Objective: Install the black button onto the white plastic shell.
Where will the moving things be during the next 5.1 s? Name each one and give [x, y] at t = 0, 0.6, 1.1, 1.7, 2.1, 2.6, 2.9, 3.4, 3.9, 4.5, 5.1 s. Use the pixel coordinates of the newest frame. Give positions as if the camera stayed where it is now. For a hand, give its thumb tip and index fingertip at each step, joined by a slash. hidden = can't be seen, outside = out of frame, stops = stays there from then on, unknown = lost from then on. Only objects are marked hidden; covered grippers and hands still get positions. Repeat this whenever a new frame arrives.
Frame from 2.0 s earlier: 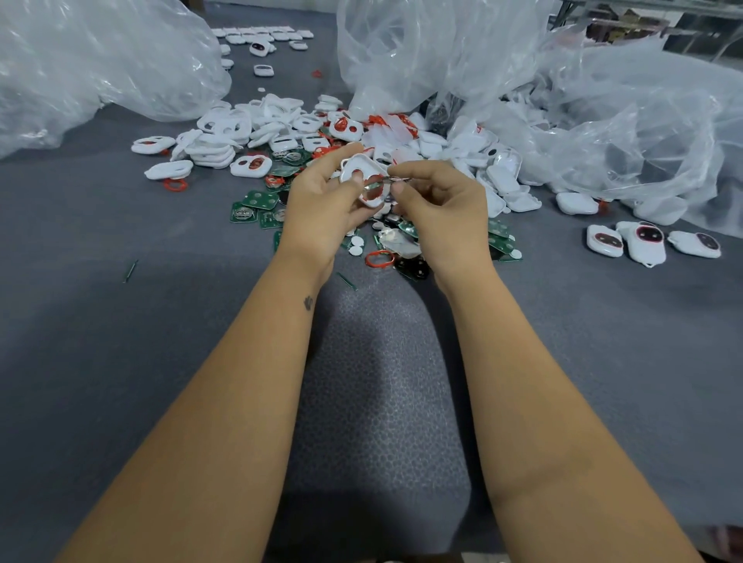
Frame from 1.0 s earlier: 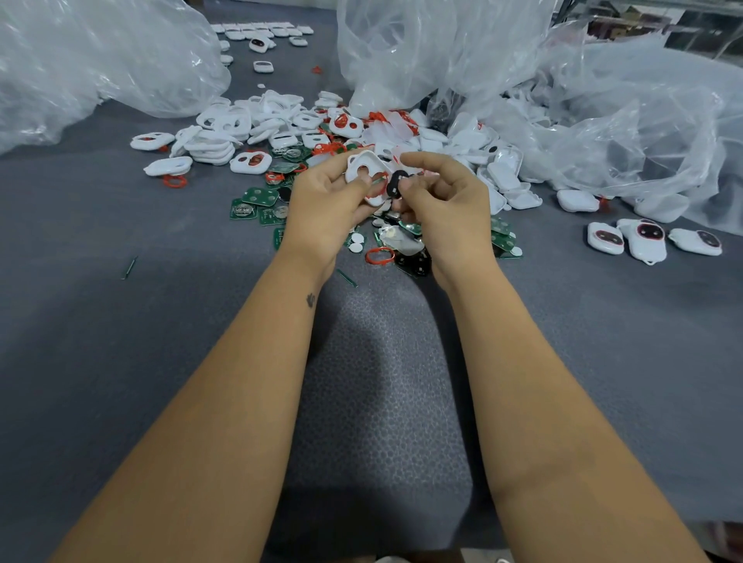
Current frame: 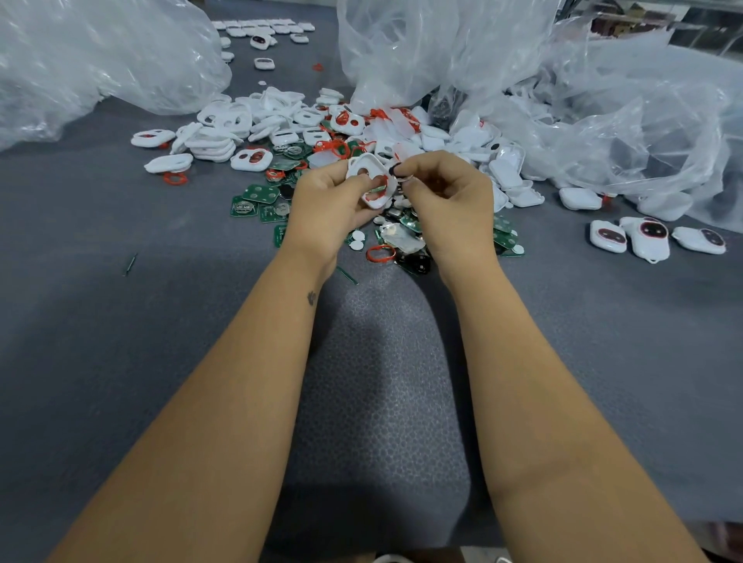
white plastic front shell: [373, 178] [378, 183] [389, 165] [391, 159] [396, 154] [393, 160] [385, 175] [392, 171] [390, 171] [387, 168] [386, 162]
black oval button: [396, 171] [384, 199] [388, 184] [393, 165] [402, 164] [401, 175] [399, 178] [414, 177] [428, 176] [395, 179] [390, 175]
left hand: [369, 185]/[387, 172] [372, 184]/[388, 186] [361, 176]/[379, 159] [381, 169]/[385, 162] [386, 172]/[391, 155] [385, 171]/[387, 166] [394, 195]/[382, 181] [391, 184]/[385, 166] [385, 180]/[385, 155] [386, 179]/[380, 161] [382, 178]/[372, 155]
right hand: [409, 190]/[399, 173] [396, 199]/[385, 190] [381, 185]/[390, 163] [410, 169]/[392, 182] [399, 174]/[392, 175] [394, 180]/[390, 180] [397, 192]/[399, 167] [404, 184]/[398, 186] [429, 181]/[430, 161] [408, 177]/[400, 173] [396, 187]/[402, 164]

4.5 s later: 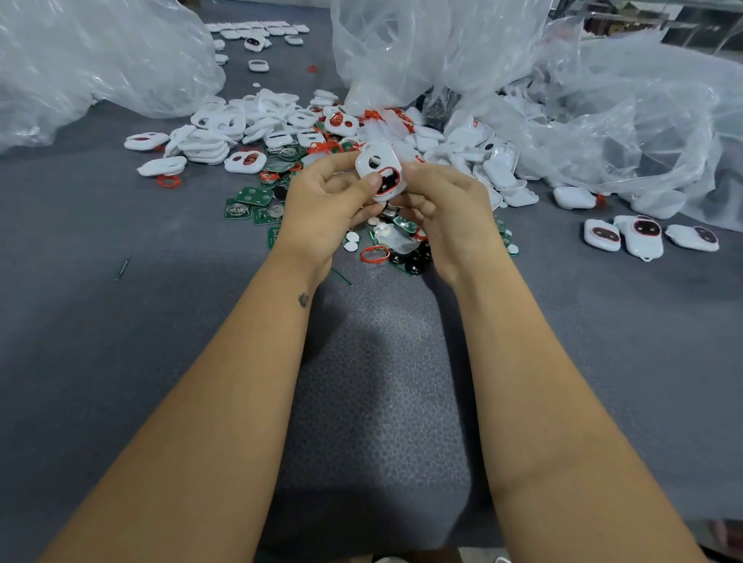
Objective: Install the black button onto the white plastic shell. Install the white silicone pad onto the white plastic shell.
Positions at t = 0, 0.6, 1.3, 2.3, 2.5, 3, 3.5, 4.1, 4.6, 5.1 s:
white plastic front shell: [380, 169] [378, 163] [378, 156] [319, 161] [301, 155] [313, 155] [343, 169] [371, 181] [375, 182] [382, 184]
black oval button: [388, 180] [383, 176] [383, 170] [329, 168] [313, 158] [323, 160] [350, 177] [376, 192] stops
left hand: [379, 180]/[373, 162] [375, 179]/[364, 156] [378, 177]/[390, 175] [328, 171]/[333, 163] [322, 168]/[321, 154] [329, 170]/[331, 154] [352, 185]/[359, 166] [374, 194]/[389, 175] [377, 196]/[393, 180] [380, 198]/[404, 182]
right hand: [401, 177]/[393, 174] [389, 188]/[394, 165] [390, 180]/[410, 146] [403, 192]/[387, 156] [411, 201]/[389, 180] [377, 229]/[372, 224] [381, 224]/[371, 218] [409, 177]/[404, 163] [402, 179]/[399, 160] [405, 181]/[397, 169]

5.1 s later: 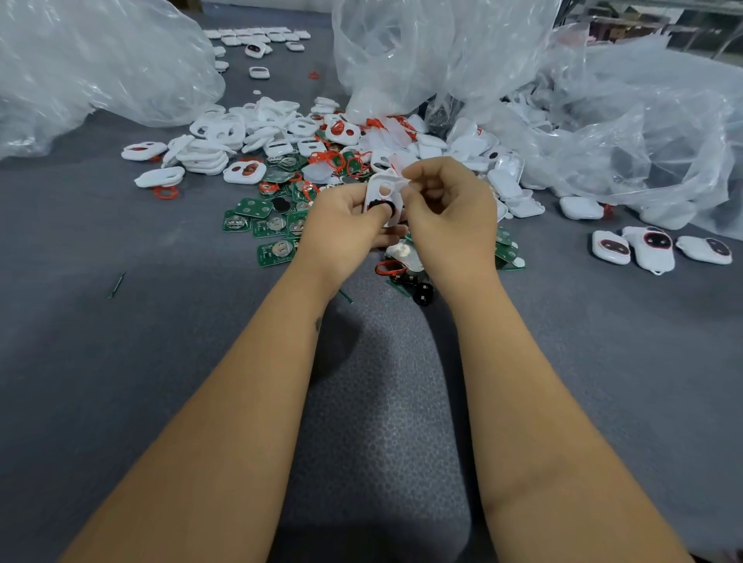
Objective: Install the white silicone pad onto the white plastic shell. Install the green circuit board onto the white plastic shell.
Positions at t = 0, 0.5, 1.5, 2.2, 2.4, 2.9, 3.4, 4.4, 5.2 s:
white plastic front shell: [384, 197] [387, 204] [388, 204] [347, 189] [343, 187] [346, 189] [348, 192] [362, 198] [377, 203]
black oval button: [382, 208] [385, 213] [382, 218] [353, 199] [349, 197] [352, 199] [353, 204] [363, 207] [378, 214]
small white round button: [405, 183] [395, 200] [390, 200] hidden hidden hidden hidden [362, 190] [376, 195]
translucent white silicone pad: [405, 254] [405, 254] [405, 254] [405, 254] [405, 254] [405, 254] [394, 251] [409, 188] [421, 191]
left hand: [383, 211]/[408, 196] [385, 218]/[411, 209] [388, 224]/[412, 206] [351, 184]/[362, 185] [345, 180]/[359, 179] [348, 181]/[362, 178] [348, 186]/[361, 184] [351, 177]/[372, 187] [378, 209]/[392, 203]
right hand: [409, 194]/[400, 182] [401, 200]/[394, 198] [396, 203]/[396, 187] [470, 201]/[453, 185] [440, 213]/[420, 206] [439, 227]/[415, 214] [404, 247]/[395, 244] [420, 185]/[422, 181] [429, 185]/[426, 169]

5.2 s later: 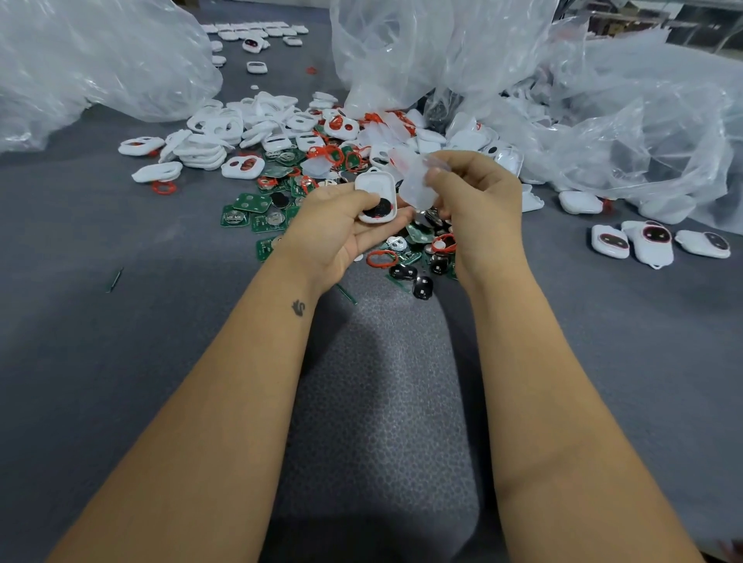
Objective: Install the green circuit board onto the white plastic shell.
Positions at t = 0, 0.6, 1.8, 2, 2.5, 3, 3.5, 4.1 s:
white plastic front shell: [376, 197] [383, 204] [385, 208] [385, 211] [378, 203] [375, 204] [327, 181] [342, 189]
black oval button: [377, 208] [384, 215] [385, 217] [385, 220] [379, 216] [377, 214] [333, 189] [347, 198]
translucent white silicone pad: [421, 182] [384, 203] [385, 203] [385, 208] [378, 202] [375, 204] [328, 182] [344, 190]
left hand: [378, 203]/[392, 196] [363, 180]/[401, 193] [374, 192]/[401, 191] [376, 195]/[401, 194] [379, 207]/[394, 191] [378, 196]/[391, 190] [329, 175]/[342, 170] [344, 183]/[354, 179]
right hand: [429, 179]/[425, 162] [395, 199]/[395, 180] [405, 189]/[394, 178] [406, 195]/[388, 183] [415, 202]/[388, 171] [389, 198]/[379, 181] [457, 210]/[432, 201] [432, 211]/[423, 223]

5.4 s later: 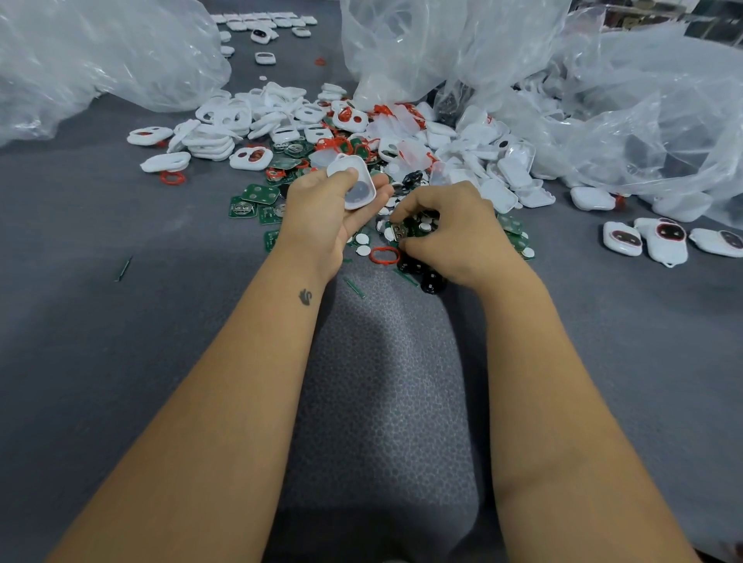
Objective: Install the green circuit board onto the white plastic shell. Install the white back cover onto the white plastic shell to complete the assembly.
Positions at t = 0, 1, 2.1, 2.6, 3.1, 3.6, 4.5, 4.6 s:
white plastic front shell: [352, 181] [196, 164] [357, 184] [371, 192] [367, 182] [362, 188] [371, 188] [371, 188]
black oval button: [356, 192] [210, 168] [360, 196] [375, 202] [374, 188] [372, 189] hidden hidden
translucent white silicone pad: [353, 183] [200, 165] [357, 186] [368, 194] [369, 183] [366, 188] hidden hidden
green circuit board: hidden hidden [393, 176] [390, 187] [434, 181] [400, 168] [375, 185] [375, 185]
left hand: [353, 176]/[363, 172] [204, 165]/[206, 149] [358, 181]/[366, 172] [363, 176]/[380, 179] [367, 181]/[368, 173] [363, 189]/[371, 183] [344, 169]/[379, 173] [345, 169]/[378, 173]
right hand: [401, 241]/[388, 219] [268, 249]/[268, 206] [388, 176]/[394, 151] [403, 173]/[405, 146] [423, 168]/[432, 160] [387, 186]/[399, 160] [371, 211]/[376, 142] [369, 210]/[376, 144]

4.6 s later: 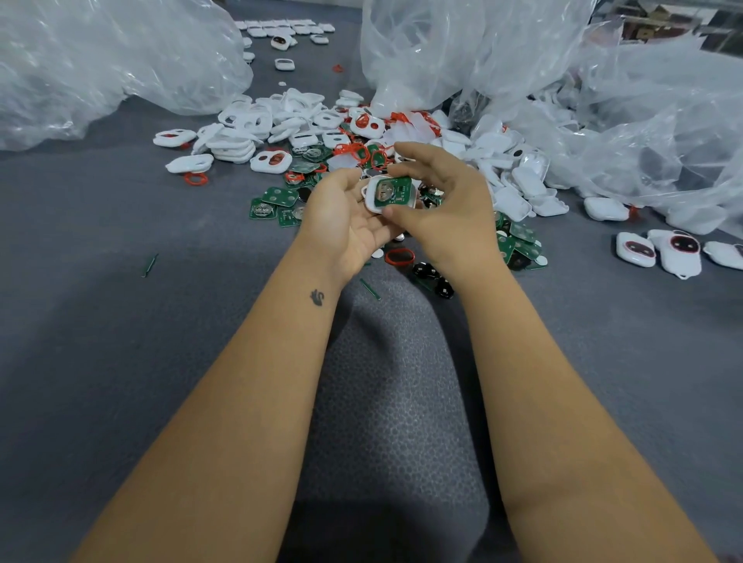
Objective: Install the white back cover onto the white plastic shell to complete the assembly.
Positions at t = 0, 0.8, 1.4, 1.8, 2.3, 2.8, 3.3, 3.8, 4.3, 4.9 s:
white plastic front shell: [389, 194] [392, 189] [393, 188] [382, 187] [387, 186] [384, 188] [384, 187] [387, 189] [371, 185] [390, 194]
green circuit board: [394, 192] [395, 189] [398, 187] [387, 188] [390, 186] [387, 188] [388, 188] [390, 191] [372, 184] hidden
white back cover: hidden hidden hidden hidden hidden [463, 176] [462, 173] [420, 175] [405, 181] [397, 187]
left hand: [364, 175]/[397, 180] [395, 187]/[410, 175] [396, 191]/[407, 184] [386, 188]/[395, 183] [387, 186]/[396, 180] [385, 191]/[393, 184] [387, 189]/[396, 182] [393, 191]/[404, 179] [377, 184]/[381, 176] [387, 180]/[405, 179]
right hand: [387, 216]/[396, 152] [407, 190]/[402, 181] [410, 187]/[406, 182] [483, 186]/[468, 179] [485, 216]/[473, 196] [463, 191]/[463, 195] [457, 175]/[467, 175] [424, 193]/[425, 158] [398, 197]/[411, 171] [389, 210]/[407, 177]

